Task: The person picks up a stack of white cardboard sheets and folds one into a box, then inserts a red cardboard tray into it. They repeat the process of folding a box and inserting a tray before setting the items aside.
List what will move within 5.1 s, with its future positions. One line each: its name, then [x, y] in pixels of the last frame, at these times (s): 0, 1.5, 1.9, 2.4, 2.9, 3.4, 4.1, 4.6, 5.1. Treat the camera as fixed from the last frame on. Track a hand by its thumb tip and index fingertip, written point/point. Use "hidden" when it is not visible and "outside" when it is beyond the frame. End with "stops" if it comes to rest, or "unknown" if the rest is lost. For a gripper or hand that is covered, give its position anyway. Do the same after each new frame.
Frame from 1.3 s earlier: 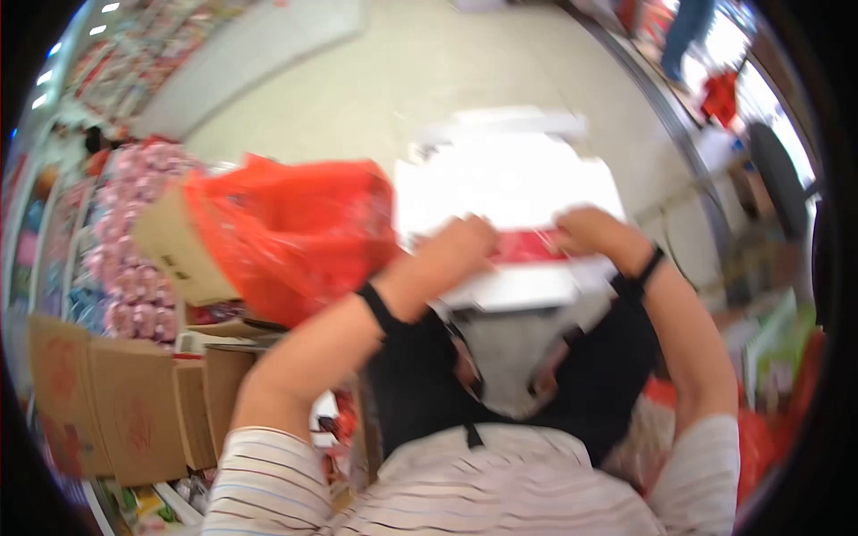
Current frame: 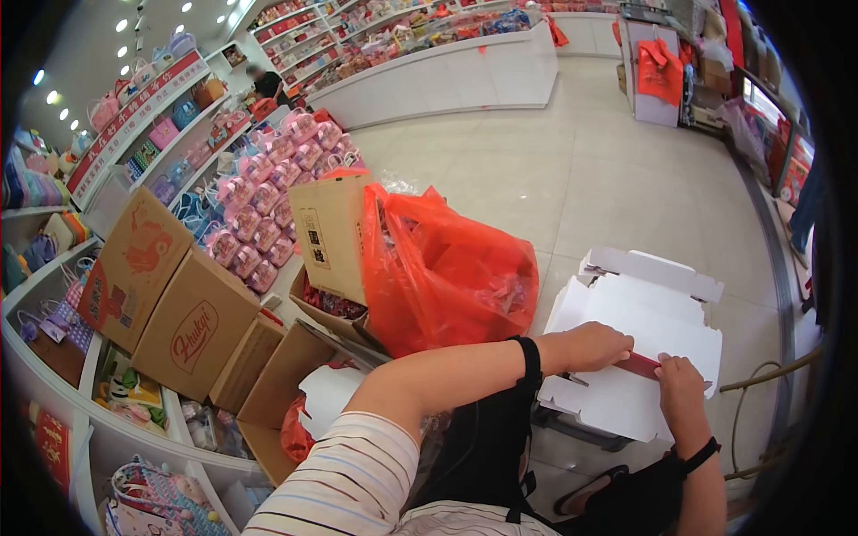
white and red folding cardboard box: [638, 328] [640, 327] [642, 329] [639, 334] [673, 338] [669, 378] [644, 366] [649, 363] [656, 361]
left hand: [623, 358]/[617, 354] [620, 395]/[630, 355] [606, 393]/[615, 356] [636, 367]/[642, 345] [629, 357]/[643, 355] [626, 328]/[633, 331] [577, 396]/[581, 386] [580, 440]/[581, 414] [595, 417]/[608, 403]
right hand: [658, 374]/[663, 359] [646, 394]/[653, 365] [670, 399]/[677, 373] [680, 403]/[686, 375] [739, 396]/[771, 366] [672, 441]/[674, 424] [625, 460]/[641, 423] [626, 458]/[639, 429] [636, 440]/[642, 432]

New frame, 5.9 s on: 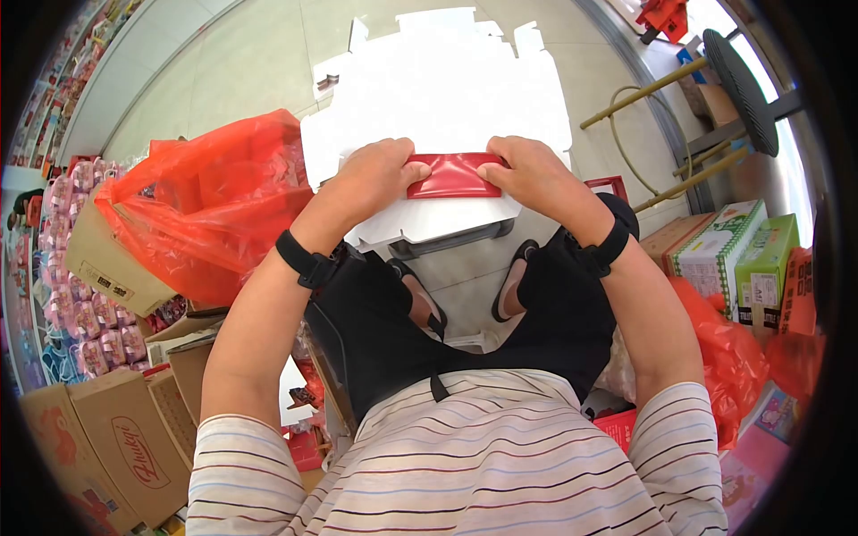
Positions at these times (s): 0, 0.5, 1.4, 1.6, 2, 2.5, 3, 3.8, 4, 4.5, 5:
white and red folding cardboard box: [449, 107] [449, 108] [447, 106] [449, 99] [447, 89] [441, 85] [435, 99] [438, 93] [443, 85] [443, 94] [447, 98]
left hand: [425, 166]/[401, 168] [426, 162]/[399, 167] [428, 197]/[425, 170] [427, 186]/[424, 166] [422, 157]/[420, 147] [420, 150]/[405, 116] [435, 200]/[427, 156] [416, 193]/[402, 153] [401, 165]/[381, 128] [378, 161]/[373, 152] [408, 159]/[405, 137]
right hand: [485, 167]/[497, 163] [486, 164]/[498, 158] [480, 182]/[492, 158] [484, 185]/[489, 165] [480, 152]/[489, 143] [488, 146]/[486, 116] [459, 199]/[444, 160] [498, 189]/[483, 159] [514, 163]/[507, 124] [534, 179]/[530, 147] [537, 195]/[527, 173]

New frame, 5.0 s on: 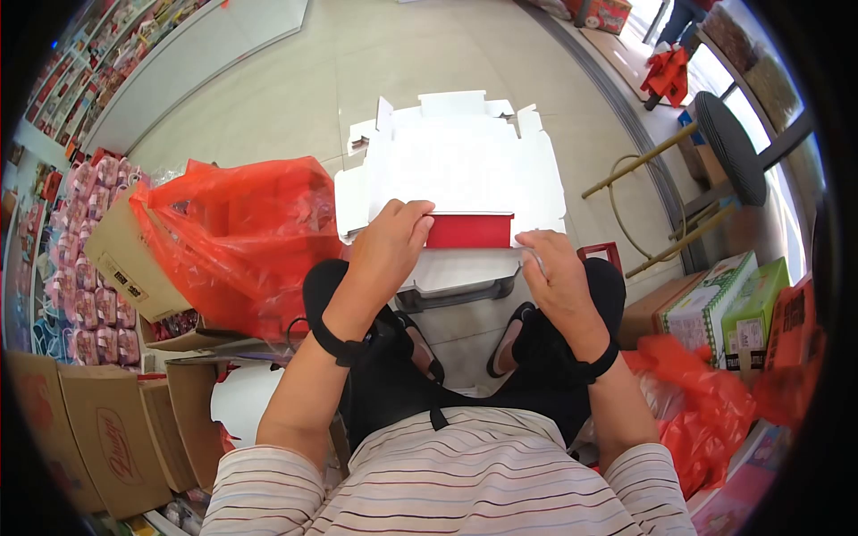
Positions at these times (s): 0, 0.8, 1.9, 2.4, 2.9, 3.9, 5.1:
white and red folding cardboard box: [463, 172] [466, 177] [470, 167] [468, 159] [448, 173] [444, 168] [453, 192]
left hand: [427, 220]/[426, 202] [439, 297]/[445, 276] [436, 236]/[428, 223] [425, 234]/[412, 235] [437, 268]/[432, 239] [394, 190]/[400, 188] [402, 268]/[416, 229]
right hand: [529, 256]/[522, 238] [581, 233]/[580, 220] [580, 232]/[570, 233] [572, 167]/[547, 183] [513, 183]/[511, 194] [509, 183]/[504, 165] [507, 213]/[506, 227]

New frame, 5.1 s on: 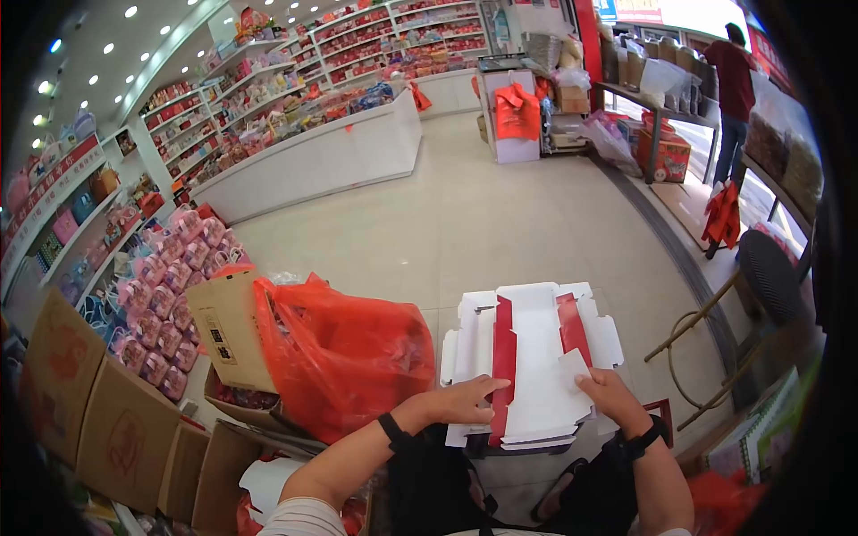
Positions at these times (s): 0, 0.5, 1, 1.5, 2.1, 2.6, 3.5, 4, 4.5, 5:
white and red folding cardboard box: [539, 359] [532, 362] [545, 358] [546, 360] [547, 359] [548, 356] [554, 354] [558, 350] [559, 353] [557, 341]
left hand: [491, 412]/[506, 385] [498, 400]/[496, 395] [520, 388]/[514, 384] [531, 389]/[540, 375] [534, 391]/[537, 389] [487, 416]/[498, 399] [499, 408]/[516, 379] [514, 396]/[535, 371] [522, 403]/[541, 390] [531, 384]/[537, 364]
right hand: [577, 378]/[574, 388] [571, 385]/[570, 393] [565, 385]/[562, 394] [562, 395]/[571, 396] [580, 404]/[573, 390] [570, 395]/[573, 395] [573, 395]/[574, 394] [579, 396]/[576, 390] [580, 419]/[579, 409] [573, 386]/[586, 394]

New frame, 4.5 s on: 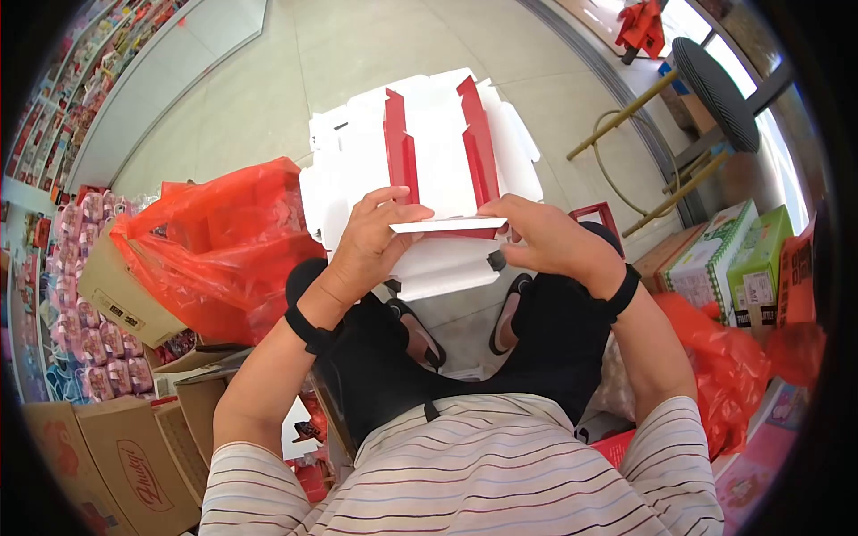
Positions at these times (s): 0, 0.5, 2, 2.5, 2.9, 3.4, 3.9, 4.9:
white and red folding cardboard box: [440, 158] [435, 143] [425, 145] [425, 145] [422, 148] [424, 147] [414, 181] [406, 176]
left hand: [411, 236]/[429, 213] [415, 208]/[414, 179] [419, 221]/[420, 205] [418, 223]/[420, 211] [425, 228]/[417, 215] [446, 176]/[433, 169] [350, 217]/[375, 187] [389, 209]/[386, 203]
right hand: [498, 244]/[492, 230] [475, 199]/[499, 206] [478, 215]/[485, 199] [480, 214]/[488, 203] [480, 210]/[487, 204] [436, 275]/[416, 237] [534, 210]/[510, 176] [485, 210]/[470, 204]

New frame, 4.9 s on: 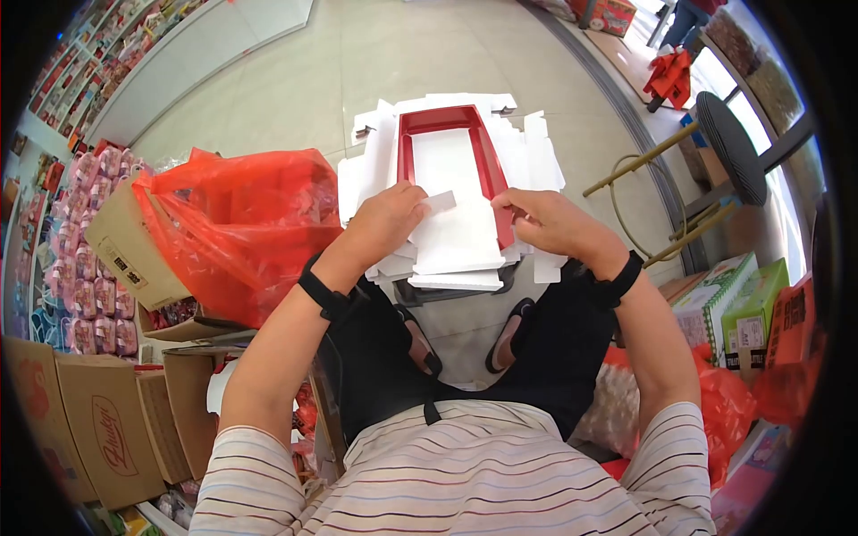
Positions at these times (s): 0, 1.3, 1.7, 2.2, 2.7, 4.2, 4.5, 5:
left hand: [426, 209]/[424, 203] [441, 205]/[432, 207] [440, 209]/[431, 206] [436, 209]/[436, 204] [387, 243]/[395, 215] [409, 239]/[422, 221] [406, 221]/[426, 178] [425, 246]/[459, 214]
right hand: [515, 222]/[502, 216] [470, 213]/[479, 212] [476, 214]/[476, 204] [480, 205]/[483, 201] [480, 211]/[488, 208] [487, 211]/[493, 211] [488, 209]/[494, 210] [491, 241]/[487, 218]

